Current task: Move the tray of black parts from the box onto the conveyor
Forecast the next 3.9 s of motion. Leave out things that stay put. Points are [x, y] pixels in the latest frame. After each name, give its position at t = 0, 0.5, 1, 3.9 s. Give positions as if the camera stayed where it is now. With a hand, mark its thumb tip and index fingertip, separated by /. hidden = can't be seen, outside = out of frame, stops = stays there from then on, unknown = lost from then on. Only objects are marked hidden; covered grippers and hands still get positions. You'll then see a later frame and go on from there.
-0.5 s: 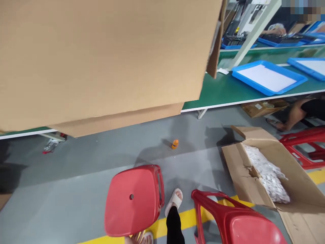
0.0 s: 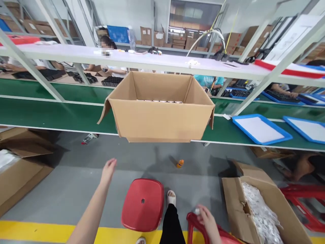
open cardboard box: [160, 108] [160, 113] [162, 115] [164, 133]
white tray of black parts: [160, 102] [163, 106] [161, 111] [163, 136]
left hand: [116, 159]/[116, 160] [117, 113]/[110, 110] [113, 123]/[106, 122] [131, 128]/[128, 130]
right hand: [199, 205]/[197, 207] [202, 114]/[201, 110] [206, 118]/[212, 119] [178, 118]/[178, 117]

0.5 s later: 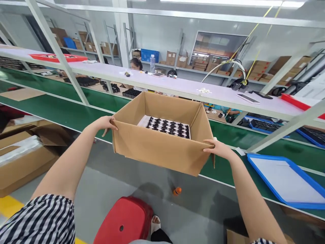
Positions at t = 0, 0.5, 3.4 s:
open cardboard box: [161, 134] [162, 137] [163, 155]
white tray of black parts: [166, 128] [162, 133] [161, 157]
left hand: [118, 129]/[114, 125] [110, 139]/[105, 138] [131, 143]/[128, 144]
right hand: [203, 149]/[203, 143] [206, 154]/[213, 157] [180, 141]/[181, 140]

